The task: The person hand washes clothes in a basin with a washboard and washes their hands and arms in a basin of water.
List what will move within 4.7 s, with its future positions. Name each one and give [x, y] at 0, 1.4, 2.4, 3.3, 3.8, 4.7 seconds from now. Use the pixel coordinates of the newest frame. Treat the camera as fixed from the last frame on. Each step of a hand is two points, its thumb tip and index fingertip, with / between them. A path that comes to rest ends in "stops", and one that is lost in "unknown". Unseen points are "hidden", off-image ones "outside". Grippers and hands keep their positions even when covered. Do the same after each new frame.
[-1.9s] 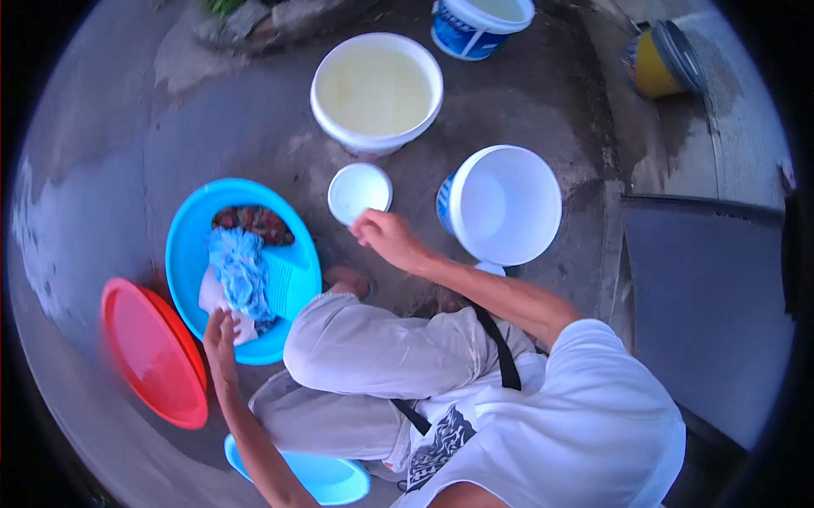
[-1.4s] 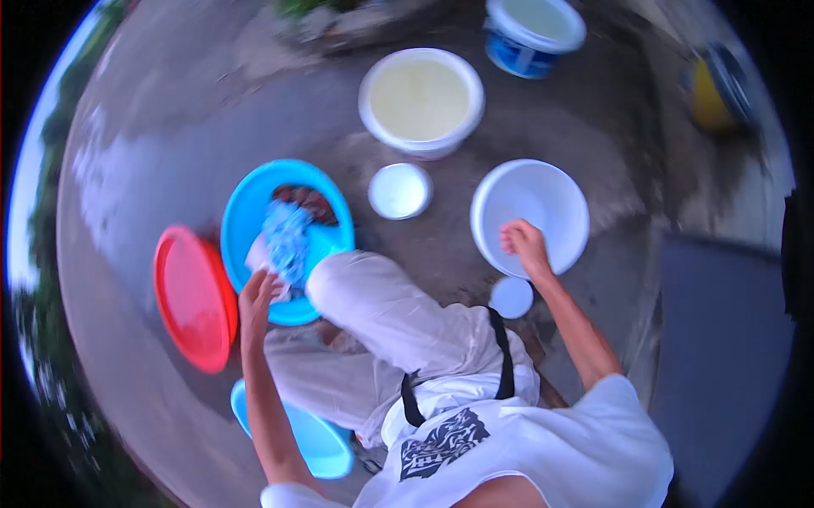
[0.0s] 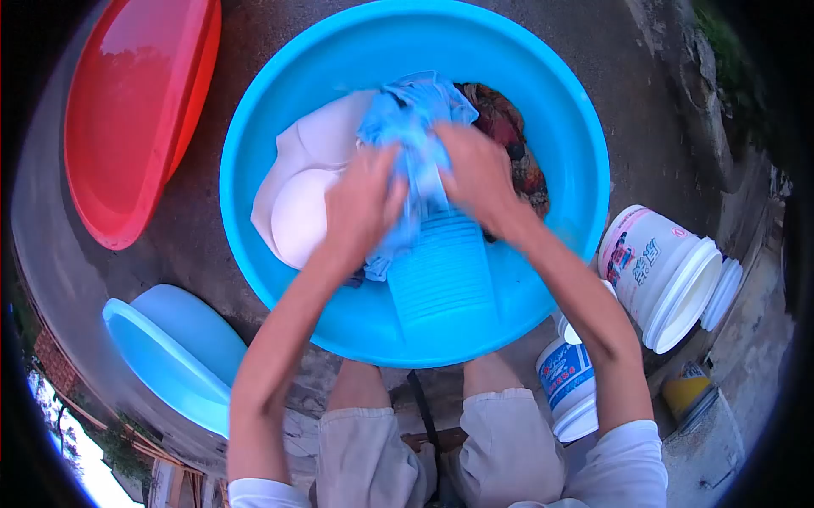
light blue garment: [411, 152] [476, 259] stops
small round white lid: [514, 392] [514, 392] [495, 380] [511, 366] [512, 369] [617, 359]
left hand: [402, 183]/[398, 149] [305, 334]/[299, 304] outside/[207, 491] outside outside/[268, 507] outside/[475, 497]
right hand: [433, 164]/[431, 132] [537, 414]/[534, 408] [503, 390]/[509, 386] [510, 383]/[509, 379] [520, 379]/[520, 374] [601, 373]/[616, 373]

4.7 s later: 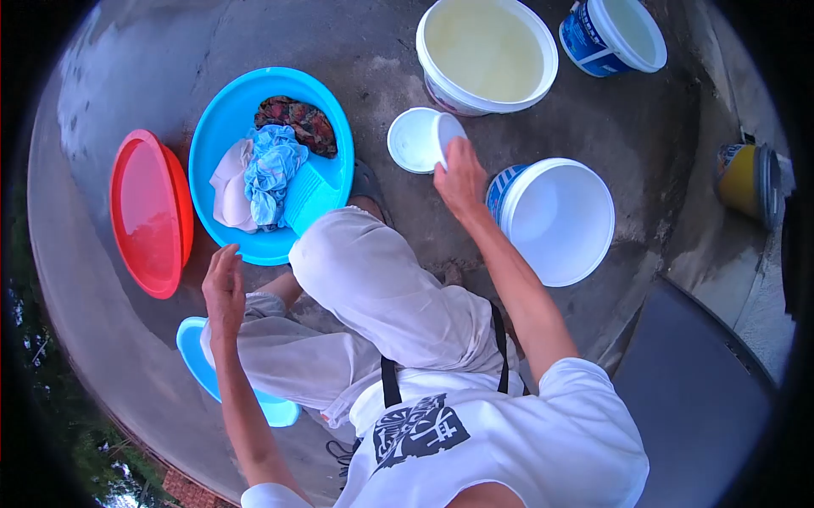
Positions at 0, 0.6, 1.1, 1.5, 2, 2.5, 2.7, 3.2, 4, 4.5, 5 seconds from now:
small round white lid: [452, 142] [414, 133] [423, 141] [411, 142] [452, 174] [641, 286] [678, 294] [608, 300] [589, 315] stops
small white plastic tub: [417, 140] [417, 140] [422, 144] [410, 145] [439, 174] [623, 272] [670, 285] [595, 298] [583, 310] stops
left hand: [237, 263]/[237, 248] [248, 251]/[249, 238] [270, 220]/[270, 206] [311, 177]/[312, 163] [412, 163]/[382, 131] [639, 285]/[625, 240] [648, 257]/[630, 190] [188, 232]/[188, 212] [297, 237]/[299, 244] [302, 240]/[301, 240] [323, 249]/[313, 248]
right hand: [440, 164]/[451, 150] [397, 156]/[403, 142] [445, 142]/[457, 130] [430, 151]/[439, 156] [502, 200]/[489, 193] [665, 320]/[646, 282] [675, 324]/[669, 302] [604, 313]/[596, 309] [631, 271]/[630, 267] [579, 120]/[572, 113] [555, 62]/[560, 67]

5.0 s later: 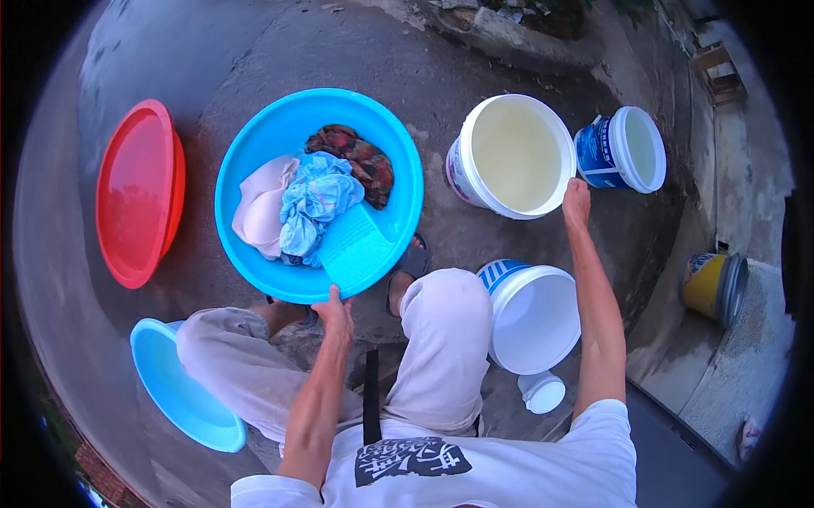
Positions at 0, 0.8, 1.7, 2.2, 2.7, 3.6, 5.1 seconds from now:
large blue washboard basin: [319, 196] [329, 192] [309, 203] [305, 205] [309, 202] [314, 199] [331, 191]
large white bucket with pink print: [511, 157] [513, 170] [477, 170] [472, 167] [464, 162] [468, 160] [490, 160]
left hand: [334, 285]/[322, 281] [264, 259]/[262, 253] [242, 239]/[241, 233] [246, 243]/[244, 236] [247, 246]/[245, 240] [251, 250]/[252, 246] [317, 169]/[312, 162]
right hand: [572, 178]/[573, 181] [567, 152]/[565, 157] [526, 145]/[529, 147] [516, 141]/[523, 144] [504, 132]/[512, 135] [509, 131]/[517, 134] [320, 164]/[317, 151]

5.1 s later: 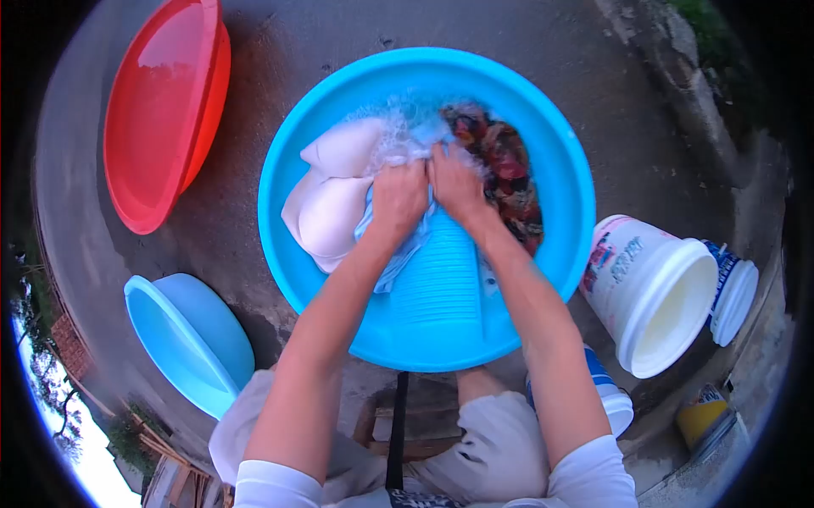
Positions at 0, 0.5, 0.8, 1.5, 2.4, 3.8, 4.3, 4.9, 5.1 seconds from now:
light blue garment: [401, 229] [421, 222] [428, 220] [433, 210] [472, 177] [461, 190] [445, 218] [467, 198] [441, 202]
pale pink bra: [333, 190] [333, 190] [333, 190] [333, 190] [382, 193] [400, 202] [412, 238] [420, 194] [409, 208]
left hand: [422, 182]/[417, 164] [420, 270]/[420, 249] [427, 173]/[430, 160] [431, 194]/[430, 184] [434, 204]/[427, 194] [420, 232]/[416, 218] [429, 242]/[429, 225] [431, 168]/[419, 156] [422, 206]/[408, 188]
right hand: [427, 171]/[427, 143] [443, 251]/[447, 234] [446, 171]/[447, 159] [450, 188]/[445, 174] [440, 207]/[450, 193] [443, 218]/[451, 223] [467, 202]/[459, 176] [439, 137]/[445, 135] [435, 189]/[432, 173]

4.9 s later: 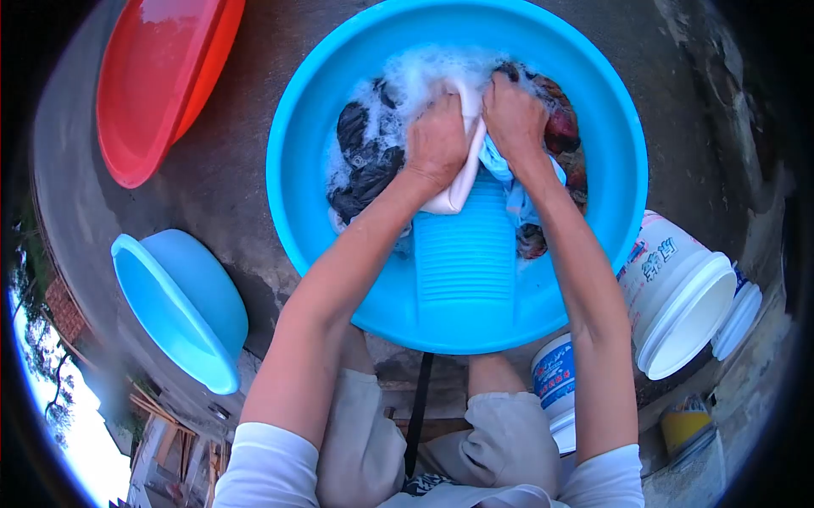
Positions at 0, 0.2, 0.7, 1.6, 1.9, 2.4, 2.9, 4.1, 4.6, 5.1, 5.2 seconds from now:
light blue garment: [515, 165] [494, 164] [516, 167] [484, 181] [487, 167] [487, 167] [487, 167] [488, 174] [482, 169] [482, 164] [470, 186]
pale pink bra: [460, 152] [453, 167] [437, 148] [395, 192] [395, 192] [395, 192] [395, 192] [395, 192] [400, 182] [409, 166] [412, 189]
brown and red patterned garment: [560, 140] [560, 140] [560, 140] [535, 133] [525, 118] [479, 220] [509, 138] [506, 119] [536, 173] [526, 143] [524, 153]
left hand: [478, 126]/[464, 110] [472, 166]/[455, 142] [469, 123]/[463, 106] [491, 125]/[477, 103] [478, 99]/[451, 101] [447, 250]/[444, 223] [489, 79]/[474, 81] [469, 164]/[457, 138] [468, 222]/[479, 184] [477, 225]/[476, 199] [459, 272]/[470, 246]
right hand: [489, 93]/[494, 92] [486, 148]/[485, 129] [487, 124]/[491, 113] [503, 126]/[517, 123] [545, 161]/[571, 142] [496, 265]/[504, 234] [545, 119]/[536, 122] [517, 146]/[545, 111] [544, 162]/[552, 163] [531, 159]/[554, 131] [504, 211]/[521, 162]

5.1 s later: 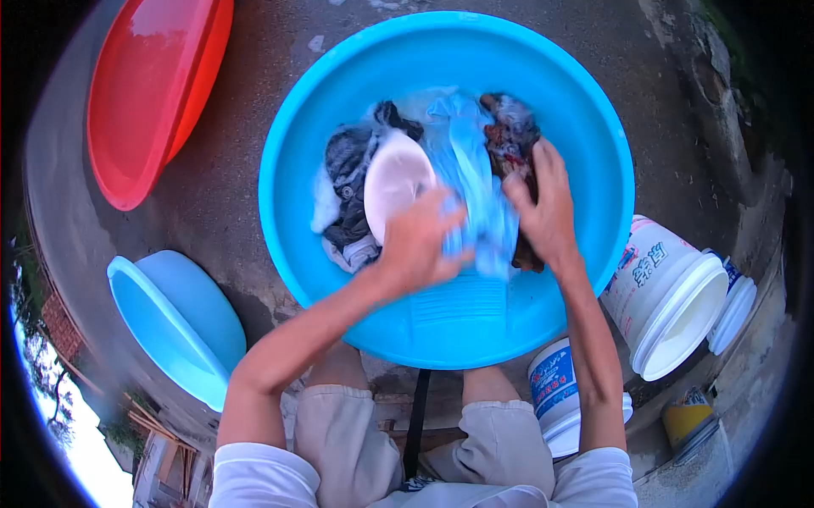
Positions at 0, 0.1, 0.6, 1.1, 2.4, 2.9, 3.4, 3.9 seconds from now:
light blue garment: [471, 184] [460, 206] [471, 167] [460, 187] [462, 146] stops
pale pink bra: [399, 188] [403, 210] [406, 147] [444, 184] [387, 105] [387, 105] [387, 105] [405, 110]
brown and red patterned garment: [514, 159] [512, 169] [534, 185] stops
black garment: [354, 182] [354, 182] [354, 182] [356, 196] [398, 246] [373, 229] [388, 226] [386, 230]
left hand: [468, 245]/[466, 220] [452, 290]/[461, 266] [451, 213]/[446, 159] [387, 248]/[394, 236] [364, 241]/[365, 205] [340, 279]/[363, 256] [363, 197]/[355, 192] [424, 113]/[416, 79]
right hand: [519, 178]/[541, 147] [494, 229]/[509, 181] [505, 145]/[515, 119] [477, 232]/[479, 218] [377, 214]/[381, 209] [392, 276]/[398, 228] [373, 232]/[371, 189] [449, 114]/[460, 105]

